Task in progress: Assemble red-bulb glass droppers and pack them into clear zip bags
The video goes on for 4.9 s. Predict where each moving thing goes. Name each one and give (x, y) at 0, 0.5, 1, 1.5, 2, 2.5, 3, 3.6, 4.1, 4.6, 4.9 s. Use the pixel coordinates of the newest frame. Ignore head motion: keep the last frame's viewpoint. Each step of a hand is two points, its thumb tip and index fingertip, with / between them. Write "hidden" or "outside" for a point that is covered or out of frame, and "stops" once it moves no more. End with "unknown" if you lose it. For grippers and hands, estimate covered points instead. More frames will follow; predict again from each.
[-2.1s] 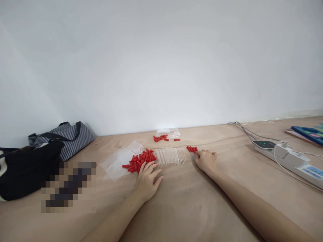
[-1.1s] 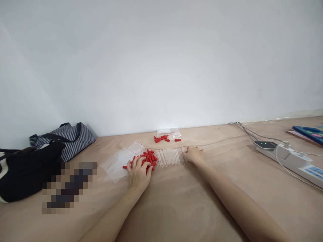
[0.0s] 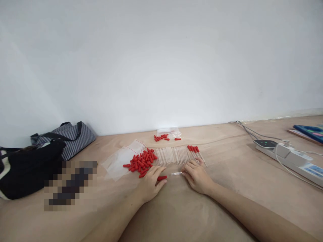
red rubber bulb: (162, 178) (163, 175) (164, 174) (165, 174) (166, 178) (167, 178) (168, 178) (170, 164) (200, 148) stops
clear glass dropper tube: (179, 173) (176, 175) (175, 173) (173, 175) (173, 177) (173, 178) (174, 177) (181, 166) (205, 157) hidden hidden
left hand: (164, 180)/(167, 171) (165, 176)/(167, 177) (165, 175)/(167, 175) (165, 175)/(166, 177) (166, 177)/(169, 179) (168, 177)/(169, 180) (170, 177)/(170, 179) (168, 180)/(165, 165) (154, 171)/(152, 168) (153, 167)/(155, 167) (162, 179)/(167, 180)
right hand: (185, 172)/(183, 175) (180, 174)/(179, 177) (180, 173)/(178, 175) (176, 177)/(171, 177) (179, 177)/(173, 180) (176, 178)/(172, 181) (178, 176)/(175, 179) (185, 166)/(183, 168) (204, 155)/(204, 157) (191, 154)/(192, 157) (192, 153)/(192, 156)

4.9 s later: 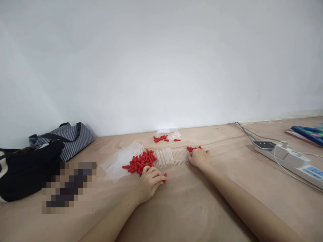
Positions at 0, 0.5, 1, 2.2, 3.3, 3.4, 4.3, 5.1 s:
clear glass dropper tube: hidden (184, 156) (176, 175) (172, 175) (172, 176) (172, 177) (172, 176) (173, 179)
left hand: (162, 181)/(167, 182) (164, 177)/(163, 180) (163, 178)/(163, 179) (163, 176)/(165, 177) (164, 176)/(167, 177) (165, 177)/(168, 178) (167, 178)/(167, 177) (169, 181)/(170, 182)
right hand: (191, 154)/(192, 157) (190, 159)/(190, 161) (182, 177)/(184, 175) (176, 177)/(172, 177) (176, 177)/(171, 177) (176, 177)/(171, 178) (176, 176)/(174, 178) (174, 178)/(175, 183)

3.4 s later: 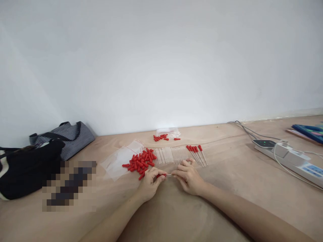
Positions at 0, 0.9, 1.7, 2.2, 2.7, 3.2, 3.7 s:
red rubber bulb: (163, 175) (163, 175) (165, 179) (164, 177) (186, 148) stops
clear glass dropper tube: (171, 175) (172, 175) (173, 177) (173, 175) (190, 155) hidden hidden
left hand: (164, 176)/(167, 176) (166, 177)/(167, 176) (169, 179)/(169, 180) (167, 177)/(167, 179) (152, 172)/(151, 168) (152, 167)/(153, 163) (159, 172)/(163, 172)
right hand: (175, 176)/(171, 176) (175, 174)/(174, 176) (174, 177)/(174, 181) (177, 175)/(176, 177) (190, 152)/(190, 155) (189, 151)/(190, 155) (187, 153)/(188, 154)

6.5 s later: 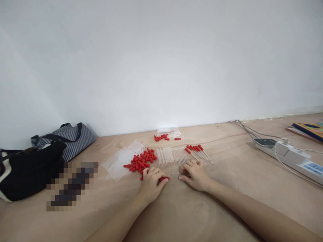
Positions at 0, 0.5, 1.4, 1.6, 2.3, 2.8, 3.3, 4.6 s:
red rubber bulb: (165, 178) (165, 174) (166, 178) (167, 179) (168, 182) (167, 179) (169, 180) (189, 148)
clear glass dropper tube: (178, 174) (174, 172) (173, 178) (174, 179) (174, 181) (174, 179) (175, 179) (193, 155)
left hand: (167, 179)/(168, 180) (166, 175)/(166, 176) (168, 179)/(169, 181) (169, 179)/(170, 182) (170, 182)/(171, 185) (170, 181)/(170, 181) (168, 180)/(169, 184) (152, 170)/(153, 167)
right hand: (180, 177)/(183, 175) (180, 173)/(178, 174) (178, 178)/(177, 181) (179, 179)/(177, 181) (178, 181)/(177, 184) (177, 177)/(176, 182) (178, 178)/(176, 182) (191, 154)/(194, 156)

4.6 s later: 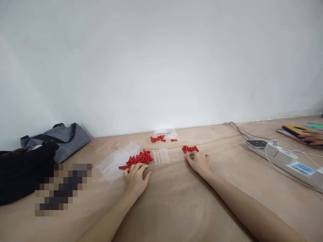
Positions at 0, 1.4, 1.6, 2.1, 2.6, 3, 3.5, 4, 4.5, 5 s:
red rubber bulb: hidden (142, 171) (142, 172) (144, 172) (159, 174) (160, 177) (161, 175) (163, 176) (164, 178) (165, 179)
left hand: (148, 172)/(149, 168) (141, 172)/(143, 172) (141, 172)/(143, 173) (145, 174)/(145, 172) (158, 175)/(159, 170) (162, 180)/(164, 176) (163, 177)/(164, 177) (164, 176)/(167, 176) (164, 176)/(168, 177) (164, 178)/(169, 179)
right hand: (187, 156)/(190, 157) (180, 177)/(182, 179) (180, 177)/(181, 179) (177, 175)/(178, 176) (181, 171)/(178, 170) (181, 170)/(178, 173) (177, 174)/(176, 177) (174, 177)/(172, 178) (174, 178)/(172, 181) (174, 180)/(171, 181)

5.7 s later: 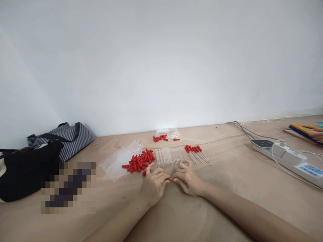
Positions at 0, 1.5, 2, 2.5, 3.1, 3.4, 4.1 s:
red rubber bulb: (167, 179) (185, 149) stops
clear glass dropper tube: (172, 179) hidden hidden hidden hidden (190, 157) (190, 157)
red rubber bulb: hidden (147, 172) (153, 173) (160, 176) (162, 176) stops
clear glass dropper tube: hidden hidden hidden (179, 163) (175, 175) (175, 173) (172, 175)
left hand: (168, 178)/(171, 181) (150, 171)/(150, 171) (154, 173)/(156, 175) (161, 176)/(162, 177) (160, 175)/(162, 176) (164, 175)/(166, 176) (166, 176)/(167, 178)
right hand: (174, 179)/(174, 182) (187, 151)/(188, 155) (185, 152)/(186, 154) (185, 165)/(186, 165) (178, 174)/(181, 174) (179, 171)/(180, 173) (176, 176)/(175, 179)

